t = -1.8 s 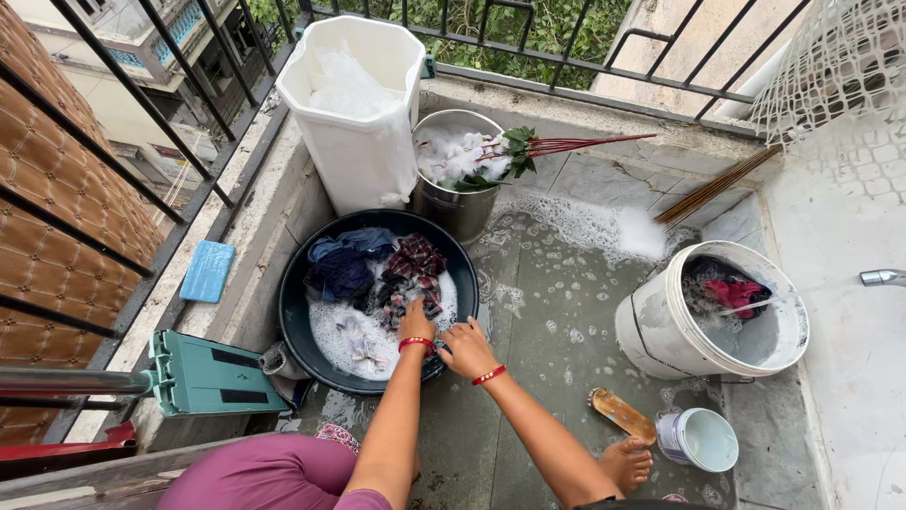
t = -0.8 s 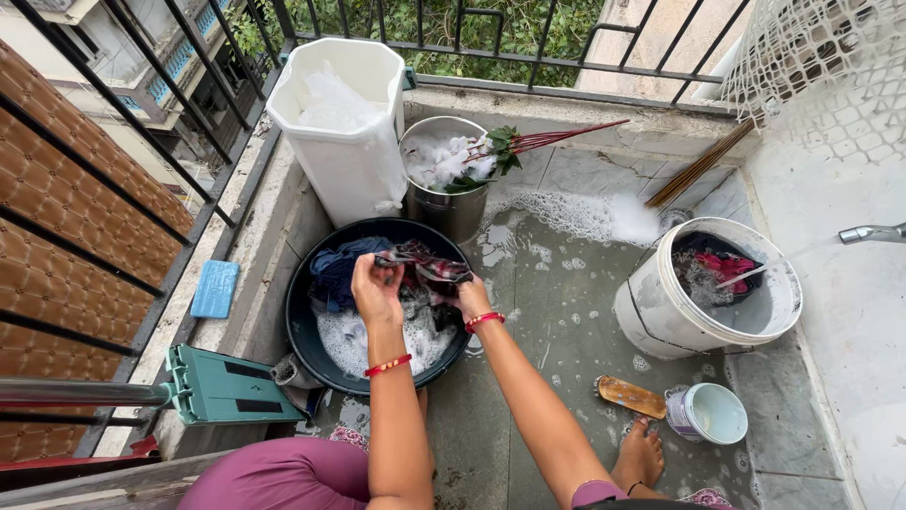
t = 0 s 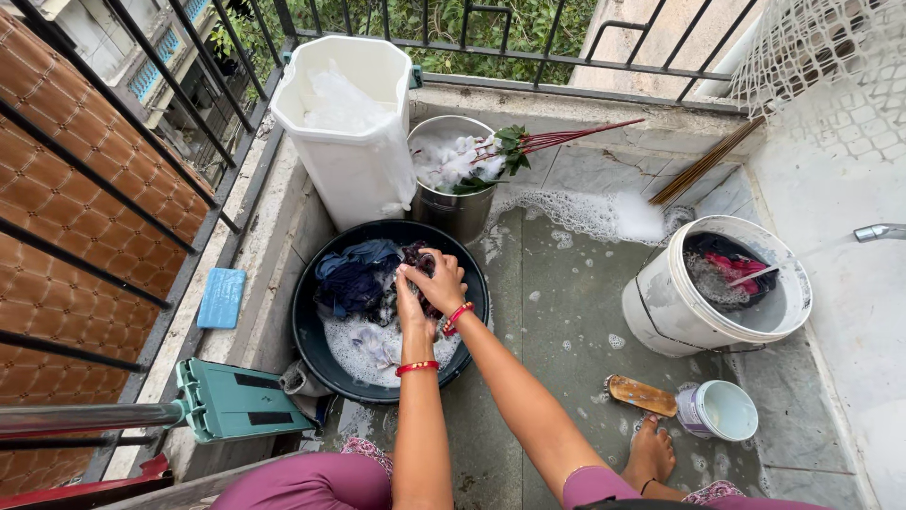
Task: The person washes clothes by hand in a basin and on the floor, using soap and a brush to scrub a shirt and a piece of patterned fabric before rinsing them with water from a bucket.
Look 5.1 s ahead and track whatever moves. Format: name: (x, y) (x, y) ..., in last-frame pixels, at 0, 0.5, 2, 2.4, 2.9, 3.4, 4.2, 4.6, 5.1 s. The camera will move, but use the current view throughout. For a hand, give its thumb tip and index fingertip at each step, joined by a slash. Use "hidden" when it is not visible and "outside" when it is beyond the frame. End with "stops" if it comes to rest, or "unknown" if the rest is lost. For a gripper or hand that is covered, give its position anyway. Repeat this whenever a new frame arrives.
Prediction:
red and black plaid cloth: (420, 276) (414, 284) (597, 317) (582, 230) (576, 288) (560, 313) stops
blue soap bar: (221, 297) (221, 297) (221, 297) (221, 297) (221, 297) (221, 297) (225, 293) (253, 279) (345, 340)
left hand: (401, 274)/(422, 267) (401, 281)/(419, 288) (573, 226)/(581, 239) (536, 100)/(541, 117) (523, 320)/(518, 325) (507, 389)/(502, 384) (264, 272)/(215, 260) (267, 277)/(233, 265) (285, 253)/(268, 247)
right hand: (409, 270)/(426, 252) (410, 274)/(416, 277) (641, 308)/(650, 310) (728, 202)/(729, 201) (675, 337)/(664, 327) (579, 406)/(572, 413) (552, 376)/(547, 371) (594, 351)/(591, 346) (677, 333)/(678, 327)

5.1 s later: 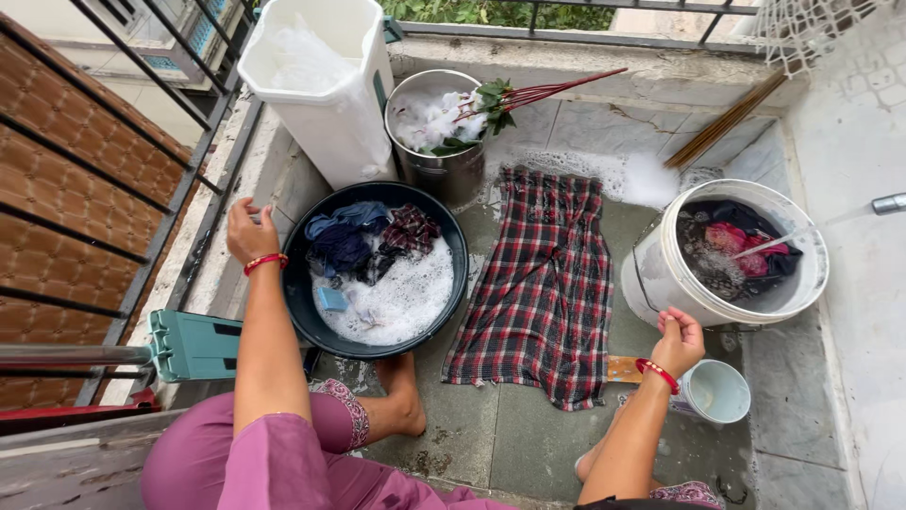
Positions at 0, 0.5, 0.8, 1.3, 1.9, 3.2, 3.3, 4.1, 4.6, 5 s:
red and black plaid cloth: (538, 286) (538, 286) (538, 286) (558, 268) (534, 274) (532, 290) stops
blue soap bar: (330, 299) (326, 318) (385, 257) (557, 315) (557, 235) (469, 271) (456, 266) (373, 66) (327, 78) (363, 71)
left hand: (271, 212)/(254, 205) (348, 290)/(340, 290) (384, 272)/(375, 270) (529, 345)/(515, 308) (507, 348)/(482, 316) (487, 279)/(476, 275) (472, 274)/(462, 271) (378, 94)/(361, 41) (388, 104)/(374, 54) (368, 82)/(361, 56)
right hand: (669, 313)/(671, 307) (652, 311)/(653, 305) (653, 310)/(654, 305) (536, 335)/(535, 317) (536, 257)/(538, 244) (513, 304)/(504, 294) (513, 304)/(505, 295) (542, 300)/(536, 293) (586, 315)/(598, 303) (611, 372)/(631, 345)

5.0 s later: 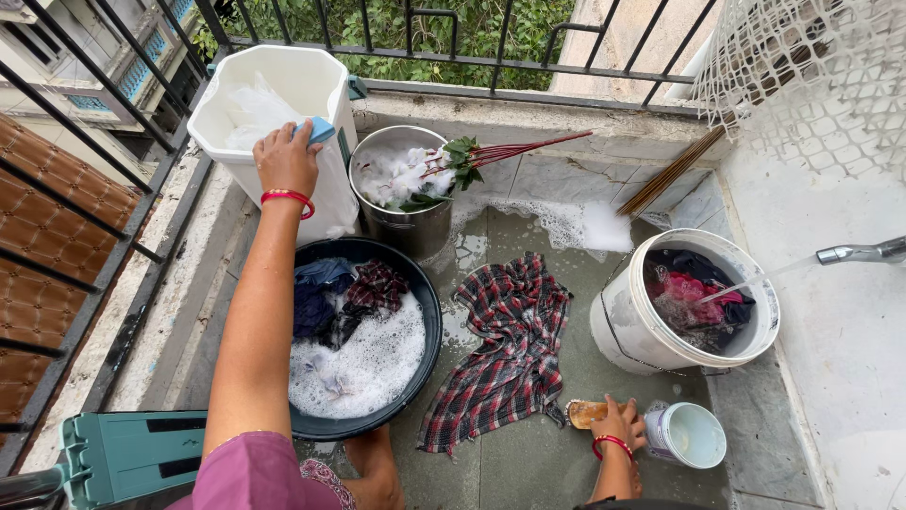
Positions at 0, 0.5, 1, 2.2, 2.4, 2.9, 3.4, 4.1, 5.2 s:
red and black plaid cloth: (504, 347) (504, 347) (524, 314) (517, 293) (514, 289) (514, 289) (524, 288) (524, 289) (511, 321)
blue soap bar: (311, 133) (296, 151) stops
wooden scrub brush: (595, 415) (610, 386) (573, 388) (515, 339) (525, 322) (543, 270) (512, 285) (588, 397) (561, 308)
left hand: (318, 147)/(309, 121) (419, 216)/(412, 189) (545, 351)/(545, 321) (467, 409)/(472, 379) (464, 413)/(471, 381) (463, 407)/(469, 376) (466, 407)/(472, 374) (502, 352)/(500, 350) (510, 458)/(530, 426)
right hand: (592, 419)/(607, 387) (586, 389)/(615, 382) (558, 384)/(590, 368) (520, 334)/(527, 319) (526, 319)/(527, 307) (521, 279)/(523, 267) (495, 294)/(504, 286) (569, 388)/(591, 376) (552, 316)/(554, 302)

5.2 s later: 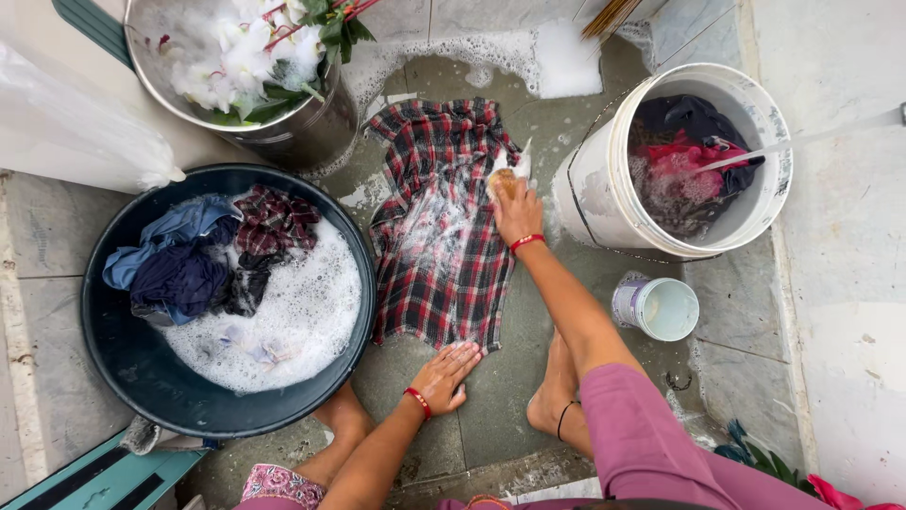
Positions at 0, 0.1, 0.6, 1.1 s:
red and black plaid cloth: (444, 227) (442, 222) (451, 211) (443, 198)
wooden scrub brush: (504, 187) (469, 259) (453, 287) (397, 321)
left hand: (462, 388)/(479, 352) (463, 387)/(478, 350) (426, 337)/(429, 308) (431, 360)/(431, 333)
right hand: (493, 212)/(494, 193) (473, 281)/(459, 269) (464, 280)/(457, 268) (411, 314)/(399, 306)

